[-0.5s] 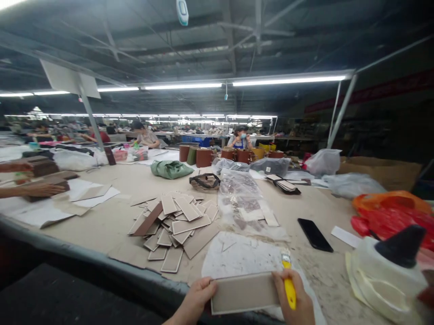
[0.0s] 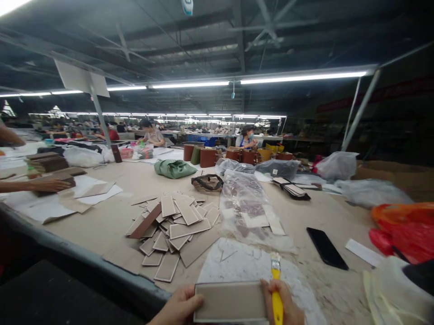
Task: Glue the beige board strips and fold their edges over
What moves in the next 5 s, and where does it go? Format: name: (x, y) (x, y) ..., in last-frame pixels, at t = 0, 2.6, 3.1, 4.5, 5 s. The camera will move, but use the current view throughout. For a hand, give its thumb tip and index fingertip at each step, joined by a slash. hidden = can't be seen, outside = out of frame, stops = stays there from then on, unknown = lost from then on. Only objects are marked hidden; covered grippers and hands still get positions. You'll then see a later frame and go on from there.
yellow-handled glue brush: (277, 294) hidden (299, 299) (286, 290) (299, 292)
white-edged rectangular panel: (231, 302) (251, 285) (252, 297) stops
left hand: (207, 295)/(211, 306) (248, 263)/(242, 270) (226, 294)/(231, 293) (226, 294)/(231, 299) (226, 294)/(232, 298)

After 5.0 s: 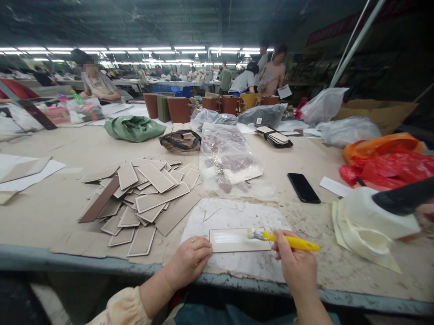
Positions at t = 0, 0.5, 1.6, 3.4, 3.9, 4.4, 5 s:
yellow-handled glue brush: (283, 239) (255, 242) (284, 240) hidden (291, 259) (264, 262) (264, 267)
left hand: (209, 254)/(216, 255) (210, 254)/(216, 255) (210, 253)/(216, 255) (205, 266)/(204, 266) (210, 253)/(215, 258) stops
right hand: (276, 231)/(273, 236) (252, 235)/(249, 240) (277, 232)/(273, 239) unknown

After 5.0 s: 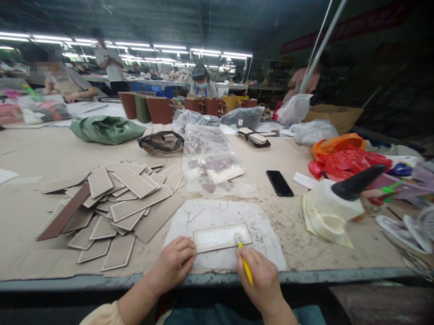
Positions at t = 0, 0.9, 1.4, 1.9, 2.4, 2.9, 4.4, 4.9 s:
yellow-handled glue brush: (244, 260) hidden hidden hidden (253, 247) (256, 249) (261, 246) (265, 243)
beige board strip: (159, 218) (159, 218) (159, 218) (159, 218) (159, 218) (159, 218) (177, 229) (226, 258)
left hand: (194, 254)/(199, 257) (174, 243)/(177, 234) (153, 237)/(155, 226) (148, 235)/(148, 217) (157, 239)/(154, 229) (155, 241)/(155, 233) (166, 242)/(172, 238) (206, 263)/(216, 254)

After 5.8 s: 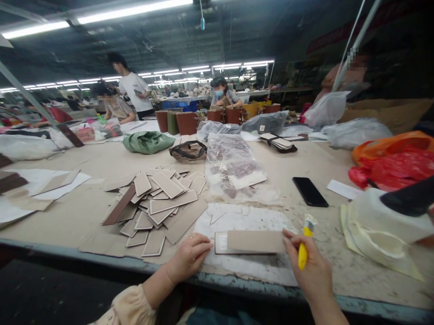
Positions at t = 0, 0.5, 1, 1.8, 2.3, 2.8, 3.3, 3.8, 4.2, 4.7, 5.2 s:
yellow-handled glue brush: (305, 244) (282, 239) (279, 241) (277, 239) (276, 240) (276, 240) (275, 240) (275, 240) (274, 241) (273, 239) (293, 239)
white-edged rectangular panel: (221, 243) (241, 243) (241, 243) (241, 242) (241, 242) (241, 242) (241, 242) (241, 242) (241, 242) (241, 242) (244, 241)
beige board strip: (256, 241) (243, 241) stops
left hand: (207, 249)/(215, 247) (212, 253)/(220, 252) stops
right hand: (287, 241)/(292, 245) (269, 237)/(272, 239) (268, 238)/(270, 238) (268, 238)/(266, 236) (268, 239)/(265, 235) (268, 239)/(265, 234) (268, 239)/(265, 234) (269, 240)/(264, 233) (270, 242)/(264, 234) (271, 242)/(263, 235) (283, 239)/(281, 235)

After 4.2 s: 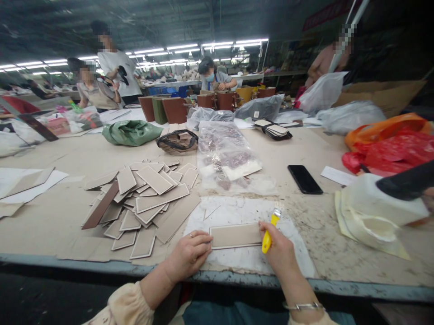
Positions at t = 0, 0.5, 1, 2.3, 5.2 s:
yellow-handled glue brush: (270, 233) (269, 231) (290, 230) (255, 236) hidden
right hand: (266, 234)/(260, 226) (267, 234)/(259, 227) (279, 231)/(277, 226) (247, 244)/(247, 231) unknown

